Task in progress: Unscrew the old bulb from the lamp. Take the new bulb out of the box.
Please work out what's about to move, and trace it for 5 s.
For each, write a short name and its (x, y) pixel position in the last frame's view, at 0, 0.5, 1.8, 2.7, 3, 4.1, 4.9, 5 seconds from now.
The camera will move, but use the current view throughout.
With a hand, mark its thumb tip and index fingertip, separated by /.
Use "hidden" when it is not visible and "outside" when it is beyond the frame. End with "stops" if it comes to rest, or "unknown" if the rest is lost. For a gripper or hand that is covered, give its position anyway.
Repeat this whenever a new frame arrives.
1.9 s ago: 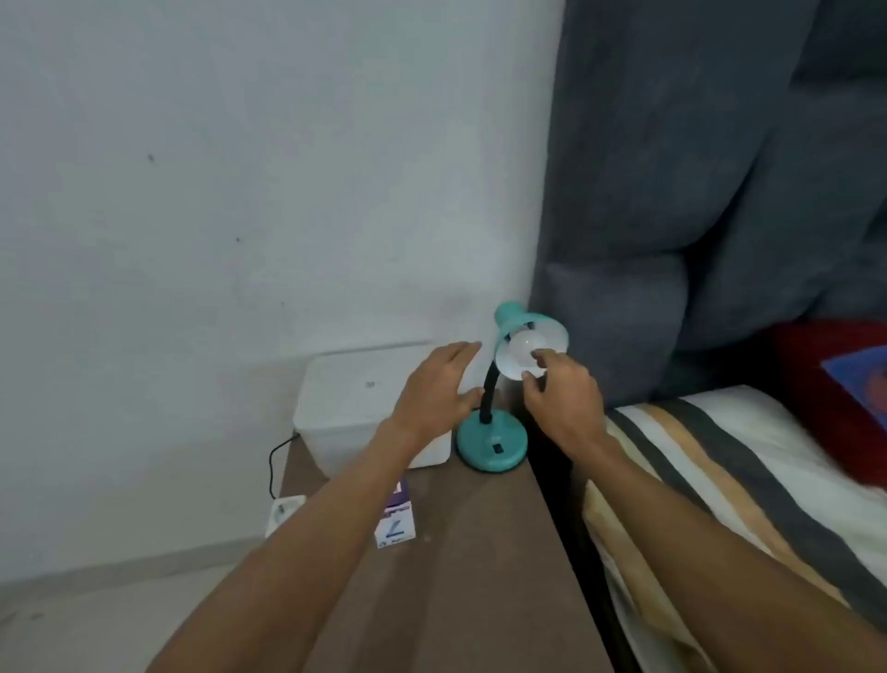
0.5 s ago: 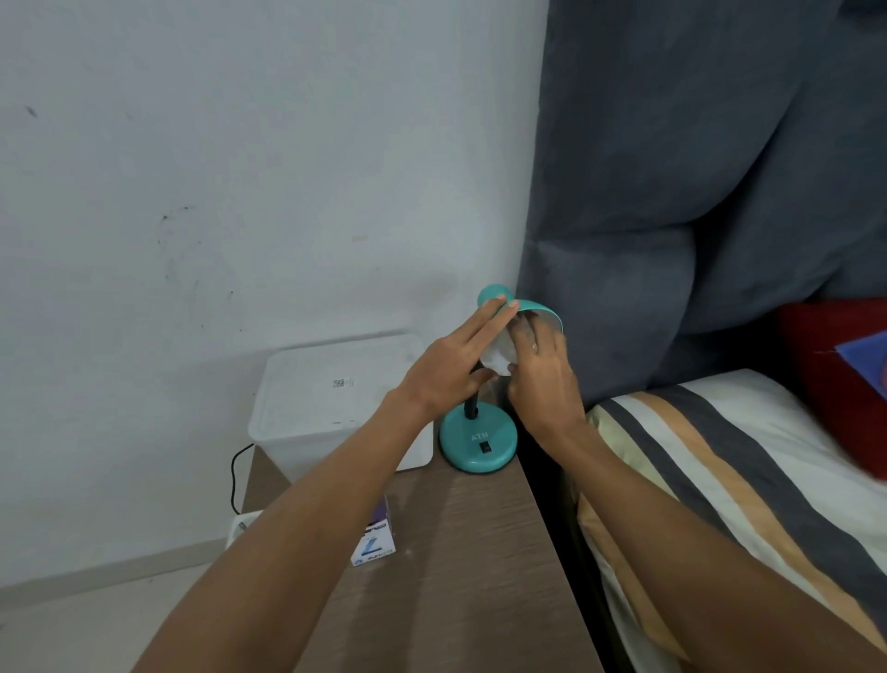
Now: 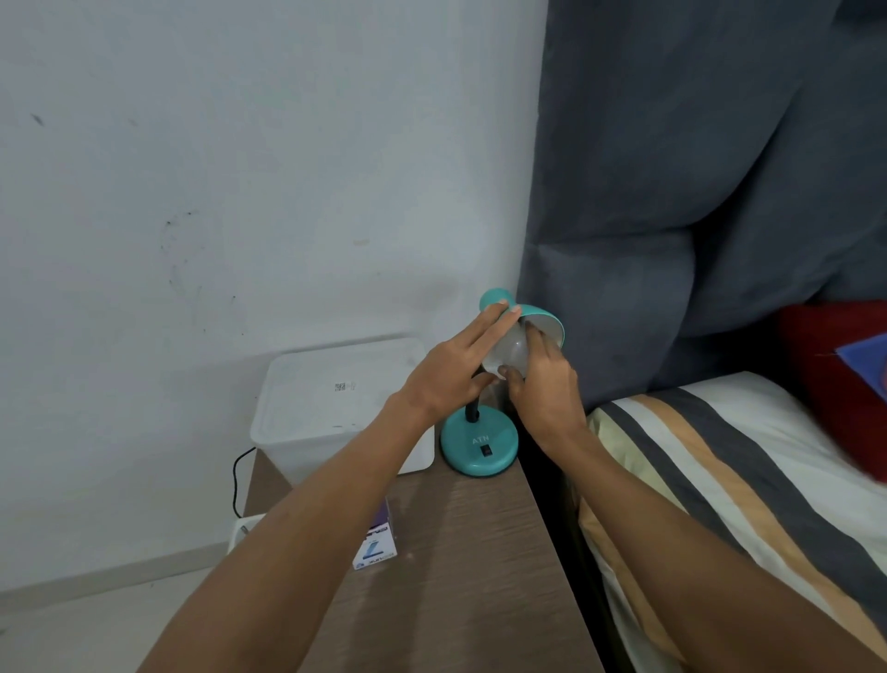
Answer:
white light bulb: (514, 347) (511, 347) (513, 348) (515, 347) (514, 349) (513, 435) (415, 535) (412, 536)
purple and white bulb box: (376, 540) (376, 540) (376, 540) (376, 540) (376, 540) (376, 540) (369, 519) (369, 519)
left hand: (496, 373)/(515, 308) (491, 374)/(510, 306) (490, 375)/(516, 306) (490, 375)/(515, 305) (491, 374)/(515, 307) (420, 472)/(385, 396) (376, 544)/(340, 488) (376, 545)/(338, 487)
right hand: (509, 372)/(527, 320) (512, 377)/(518, 320) (505, 374)/(528, 321) (511, 380)/(527, 327) (513, 376)/(524, 325) (512, 443)/(521, 388) (437, 526)/(448, 500) (435, 525)/(448, 497)

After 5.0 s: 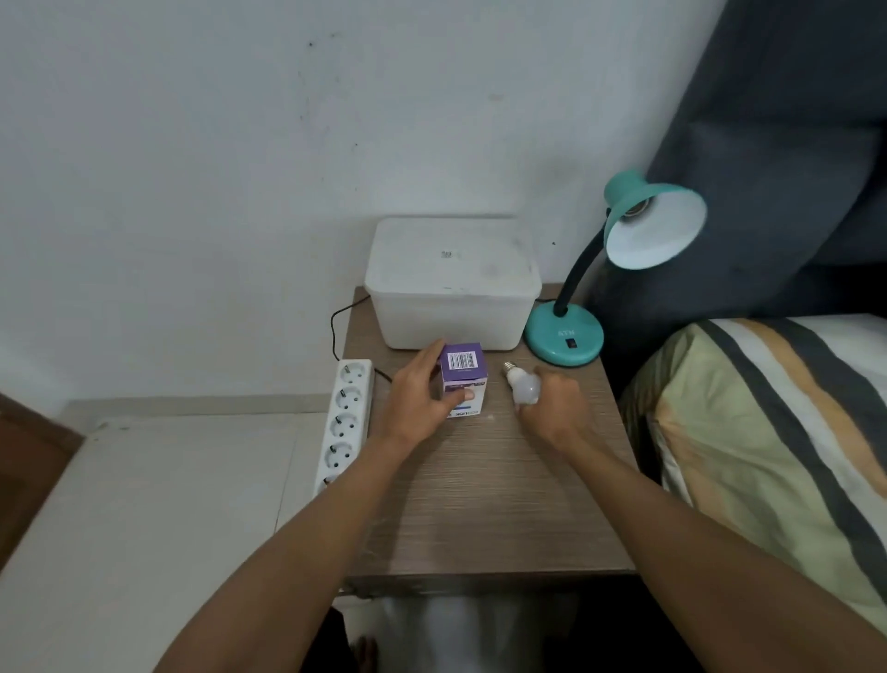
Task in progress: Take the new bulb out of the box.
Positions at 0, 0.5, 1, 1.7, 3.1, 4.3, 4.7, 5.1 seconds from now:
white light bulb: (523, 386) (507, 399) stops
white light bulb: hidden hidden hidden (468, 373) (463, 373) (471, 317) (502, 375) (503, 378)
left hand: (470, 398)/(438, 345) (470, 400)/(441, 344) (469, 401)/(440, 341) (468, 396)/(434, 330) (467, 402)/(437, 329) (470, 400)/(447, 332) (468, 402)/(438, 326) (469, 402)/(436, 324)
right hand: (524, 393)/(536, 373) (475, 372)/(461, 356) (474, 373)/(459, 354) (472, 341)/(467, 351) (478, 373)/(448, 371) (469, 289)/(471, 283) (489, 321)/(485, 326) (490, 315)/(481, 326)

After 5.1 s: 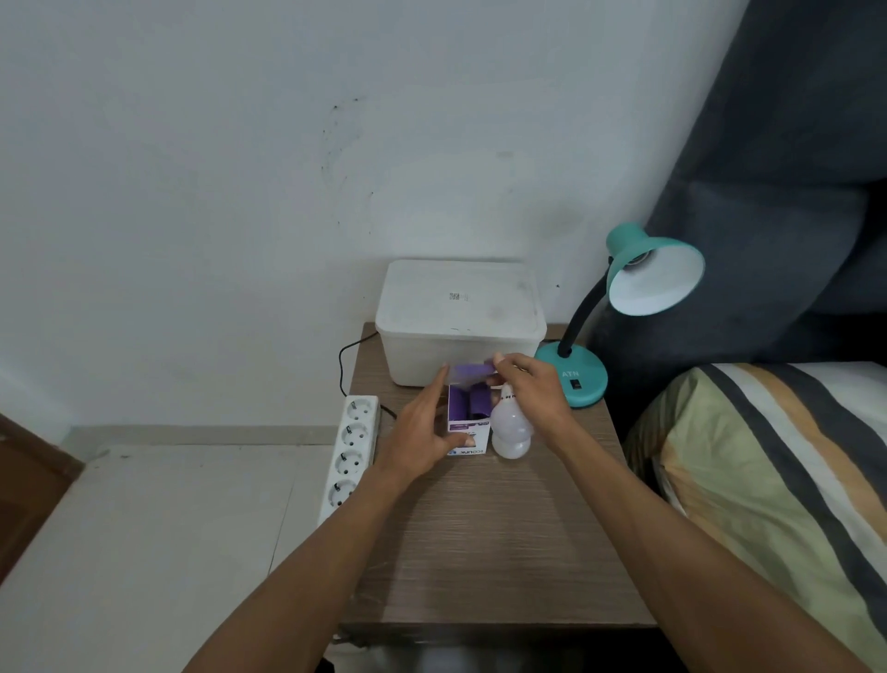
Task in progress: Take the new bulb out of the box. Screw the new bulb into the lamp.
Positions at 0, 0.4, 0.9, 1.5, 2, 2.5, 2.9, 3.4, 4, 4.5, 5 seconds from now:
white light bulb: (509, 419) (522, 436) (519, 446) (531, 436) (563, 427) (683, 324) (671, 290) (657, 279) (664, 278) stops
purple and white bulb box: (468, 416) (468, 417) (471, 417) (462, 396) (473, 392) (527, 403) stops
left hand: (475, 442)/(444, 364) (473, 443)/(444, 369) (475, 438)/(458, 374) (456, 415)/(450, 364) (473, 411)/(445, 347) (610, 351)/(602, 258) (616, 320)/(649, 241) (609, 310)/(660, 243) (616, 307)/(651, 245) stops
right hand: (496, 357)/(487, 367) (485, 402)/(489, 398) (485, 407)/(485, 402) (516, 402)/(522, 391) (563, 383)/(569, 376) (695, 305)/(694, 297) (654, 305)/(685, 275) (647, 296)/(674, 259) (661, 276)/(691, 258) (663, 277)/(689, 256) (651, 284)/(687, 259)

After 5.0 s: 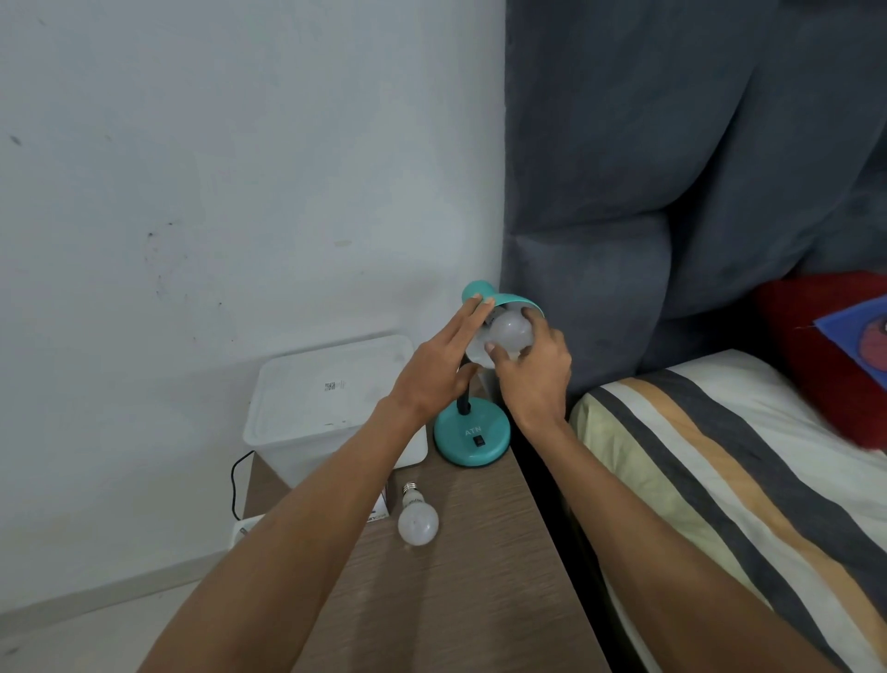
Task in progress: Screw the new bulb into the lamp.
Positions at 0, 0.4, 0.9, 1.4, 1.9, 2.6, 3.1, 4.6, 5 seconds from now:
left hand: (477, 366)/(488, 303) (479, 366)/(490, 302) (474, 366)/(488, 302) (476, 364)/(489, 302) (473, 365)/(487, 301) (475, 364)/(488, 303) (475, 365)/(487, 303) (480, 370)/(478, 295) (359, 389)/(332, 350)
right hand: (495, 341)/(522, 310) (494, 340)/(520, 309) (492, 343)/(518, 318) (499, 333)/(523, 324) (504, 325)/(518, 328) (502, 327)/(510, 340) (507, 324)/(520, 331) (501, 328)/(516, 311) (390, 354)/(397, 337)

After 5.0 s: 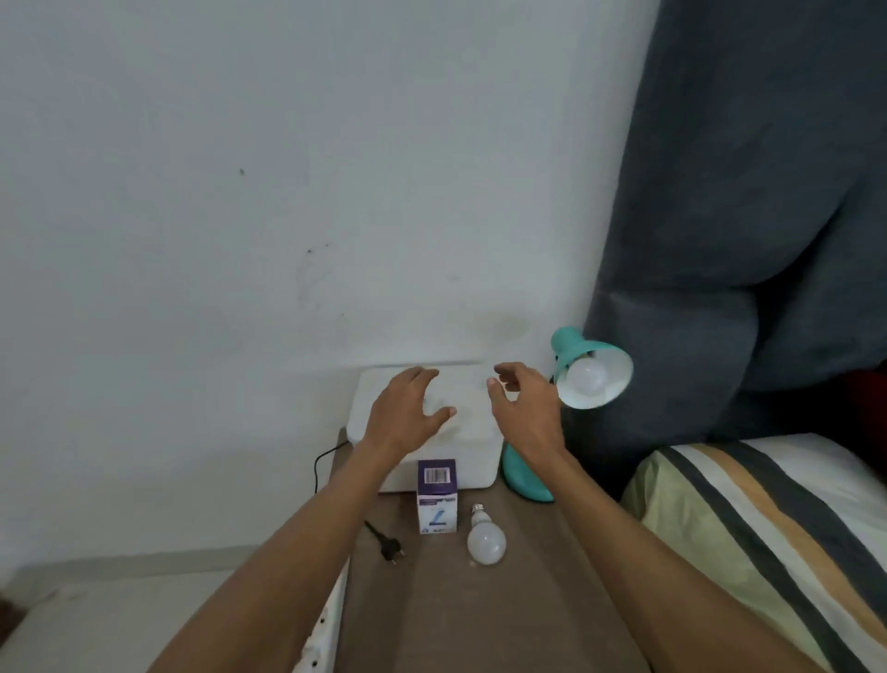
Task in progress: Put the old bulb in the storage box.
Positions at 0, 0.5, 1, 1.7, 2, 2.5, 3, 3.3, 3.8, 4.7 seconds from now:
white light bulb: (485, 537) (485, 537) (485, 537) (485, 537) (485, 537) (485, 537) (485, 537) (474, 539) (480, 518) (430, 407)
white storage box lid: (443, 398) (417, 399) (420, 397) (422, 495) (442, 648) (453, 670) stops
left hand: (454, 405)/(433, 368) (398, 416)/(366, 387) (399, 413)/(363, 384) (400, 526)/(346, 471) outside/(354, 605) outside/(367, 627) (414, 558)/(371, 520) (404, 454)/(355, 419) (410, 440)/(373, 396) (411, 437)/(370, 398)
right hand: (492, 378)/(498, 365) (455, 408)/(478, 385) (459, 402)/(481, 378) (475, 497)/(500, 456) (495, 646)/(521, 594) outside/(529, 630) (487, 562)/(502, 540) (467, 512)/(483, 495) (472, 504)/(479, 485) (422, 403)/(427, 390)

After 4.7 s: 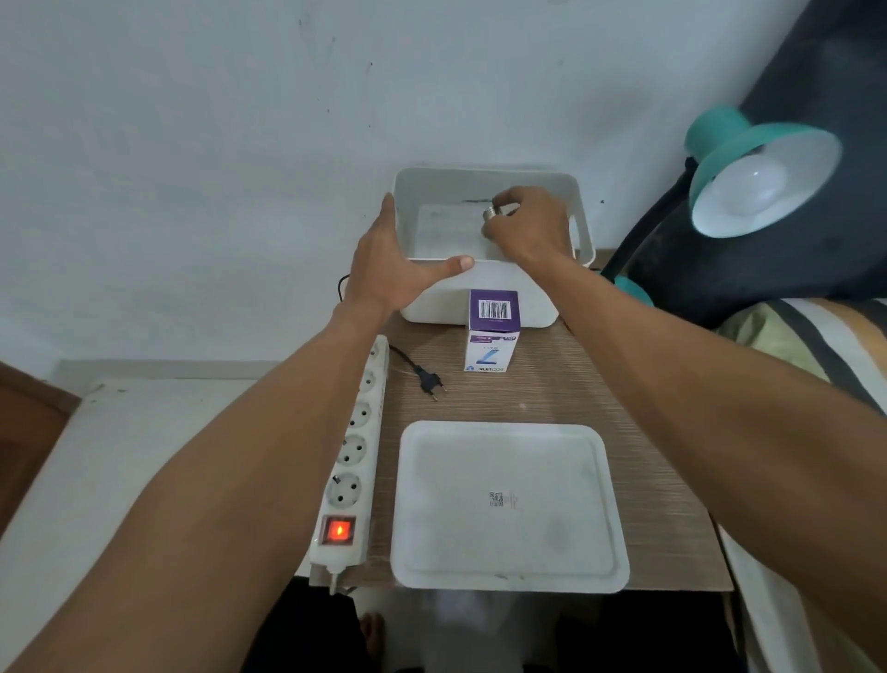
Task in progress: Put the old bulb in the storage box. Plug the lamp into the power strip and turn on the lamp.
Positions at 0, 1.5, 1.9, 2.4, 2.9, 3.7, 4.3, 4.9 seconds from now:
white light bulb: (495, 222) (506, 258) (506, 258) (506, 258) hidden hidden hidden hidden
white storage box lid: (506, 504) (505, 501) (504, 498) (503, 371) (492, 215) (484, 217) (492, 214) (492, 214)
left hand: (473, 258)/(416, 202) (489, 537)/(418, 465) (490, 532)/(419, 469) (486, 410)/(405, 347) (476, 229)/(406, 183) (471, 222)/(417, 194) (398, 401)/(348, 341) (382, 510)/(343, 407)
right hand: (487, 215)/(492, 199) (553, 523)/(587, 475) (552, 522)/(584, 479) (558, 397)/(598, 349) (540, 220)/(577, 189) (529, 218)/(560, 202) (410, 327)/(412, 305) (415, 379)/(417, 376)

